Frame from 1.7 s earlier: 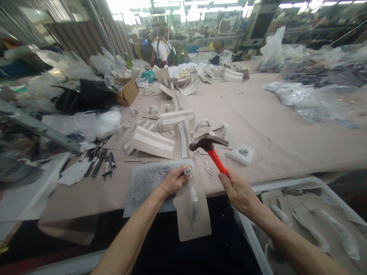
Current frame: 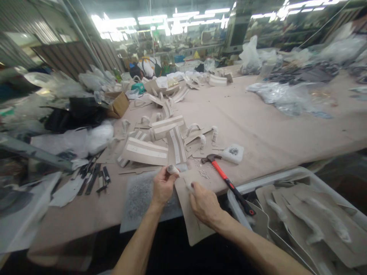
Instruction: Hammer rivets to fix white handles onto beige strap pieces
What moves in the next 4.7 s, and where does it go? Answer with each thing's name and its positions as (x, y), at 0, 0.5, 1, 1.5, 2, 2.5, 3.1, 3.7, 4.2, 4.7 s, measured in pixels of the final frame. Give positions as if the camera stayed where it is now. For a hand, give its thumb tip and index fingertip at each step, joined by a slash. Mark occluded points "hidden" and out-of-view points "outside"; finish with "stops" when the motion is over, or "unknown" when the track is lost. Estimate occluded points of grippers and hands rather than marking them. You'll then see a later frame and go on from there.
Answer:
red and black claw hammer: (226, 180) (226, 180) (222, 178) (223, 182) (217, 173) (227, 156) (216, 172) (213, 171) stops
tape-wrapped metal punch: (173, 170) (181, 174) (181, 174) (181, 174) (183, 174) (185, 176) (185, 176) (156, 175) (161, 178) (161, 177)
beige panel with white handle: (196, 208) (195, 207) (195, 207) (195, 207) (195, 207) (195, 207) (195, 207) (197, 195) hidden hidden
left hand: (178, 172)/(176, 168) (185, 176)/(185, 173) (185, 175)/(185, 173) (185, 175)/(185, 173) (186, 177)/(186, 174) (187, 179)/(189, 178) (188, 180)/(190, 178) (163, 174)/(161, 173) (163, 177)/(163, 175) (165, 178)/(163, 176)
right hand: (192, 192)/(191, 187) (207, 182)/(209, 178) (223, 179)/(222, 177) (214, 176)/(216, 175) (210, 171)/(214, 177) (220, 165)/(223, 171) (215, 174)/(216, 175) (200, 172)/(196, 170) (170, 150)/(172, 148) (171, 135)/(174, 137)

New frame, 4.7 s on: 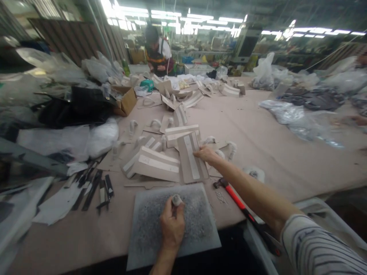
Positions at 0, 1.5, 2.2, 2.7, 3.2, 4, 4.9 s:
red and black claw hammer: (241, 205) (245, 215) (305, 211) (241, 207) (250, 209) (250, 209) hidden
tape-wrapped metal punch: (176, 201) (201, 202) (204, 202) (203, 204) (196, 196) (199, 199) (203, 203)
beige panel with white handle: (192, 157) (215, 249) (215, 249) (215, 249) (216, 249) (215, 254) (217, 251)
left hand: (182, 203)/(178, 198) (204, 206)/(205, 201) (206, 208)/(208, 205) (207, 209)/(208, 205) (204, 200)/(199, 194) (206, 202)/(203, 197) (206, 208)/(206, 202)
right hand: (191, 151)/(193, 154) (240, 213)/(238, 209) (286, 217)/(286, 225) (238, 206)/(239, 213) (208, 250)/(206, 245) (208, 233)/(204, 213) unknown

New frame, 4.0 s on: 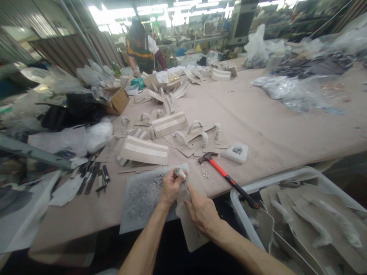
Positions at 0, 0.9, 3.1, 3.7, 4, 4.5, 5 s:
tape-wrapped metal punch: (179, 173) (184, 177) hidden (166, 177) (163, 179) (178, 172) (180, 171)
beige panel with white handle: (144, 150) (144, 150) (139, 148) (140, 141) (188, 199) (193, 208) (193, 207)

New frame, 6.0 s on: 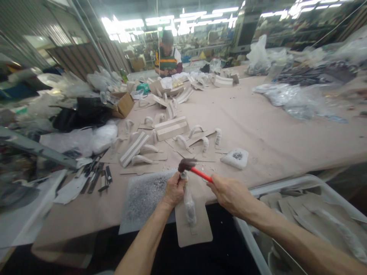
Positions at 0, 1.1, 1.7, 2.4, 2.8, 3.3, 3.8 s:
red and black claw hammer: (210, 180) (221, 181) (221, 181) (221, 179) (219, 185) (212, 180) (213, 181)
tape-wrapped metal punch: (183, 176) (181, 175) (173, 171) (179, 175) (181, 177) stops
left hand: (185, 179)/(187, 178) (186, 177)/(184, 174) (179, 171)/(177, 169) (183, 178)/(184, 175) (184, 181)/(186, 177) (185, 182)/(186, 181) (184, 182)/(187, 180)
right hand: (209, 181)/(215, 186) (190, 209)/(184, 208) (186, 194)/(187, 187) (221, 182)/(224, 179) (214, 188)/(217, 188) (212, 179)/(220, 187) (213, 184)/(218, 190)

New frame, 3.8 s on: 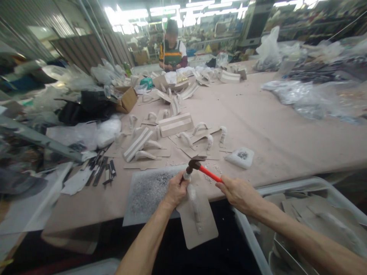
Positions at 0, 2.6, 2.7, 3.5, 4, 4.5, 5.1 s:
red and black claw hammer: (218, 180) (194, 155) (194, 155) (194, 155) (194, 155) (221, 184) (211, 180)
tape-wrapped metal punch: (186, 176) (165, 177) (167, 177) (174, 171) (177, 172) (180, 172) (182, 176)
beige panel with white handle: (138, 144) hidden (140, 135) (188, 208) (189, 209) stops
left hand: (188, 180)/(191, 177) (169, 176)/(171, 176) (169, 177)/(170, 176) (179, 173)/(177, 169) (181, 174)/(182, 171) (182, 177)/(184, 174) (183, 178)/(185, 178)

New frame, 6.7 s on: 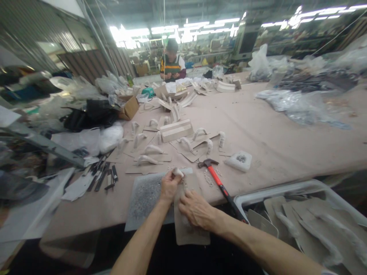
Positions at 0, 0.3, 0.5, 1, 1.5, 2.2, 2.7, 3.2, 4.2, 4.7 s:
red and black claw hammer: (221, 186) (221, 186) (221, 186) (221, 186) (221, 186) (220, 182) (242, 160) (223, 183) stops
tape-wrapped metal punch: (178, 173) (159, 166) (175, 175) (183, 176) (181, 180) (185, 182) (185, 182) (185, 182) (171, 182) (173, 182)
beige panel with white handle: (191, 212) (189, 204) (200, 218) (194, 219) (195, 219) (195, 218) (195, 218) (195, 218) hidden hidden
left hand: (185, 176)/(184, 174) (166, 165)/(164, 164) (181, 176)/(178, 173) (188, 178)/(186, 174) (185, 181)/(185, 179) (186, 186)/(189, 183) (187, 186)/(189, 183) (187, 186)/(190, 183) (176, 182)/(177, 182) (176, 182)/(174, 179)
right hand: (184, 215)/(183, 214) (195, 197)/(194, 193) (191, 195)/(196, 184) (182, 202)/(188, 188) (189, 196)/(190, 192) (217, 178)/(220, 185) (231, 175)/(233, 181) (224, 187)/(227, 191) unknown

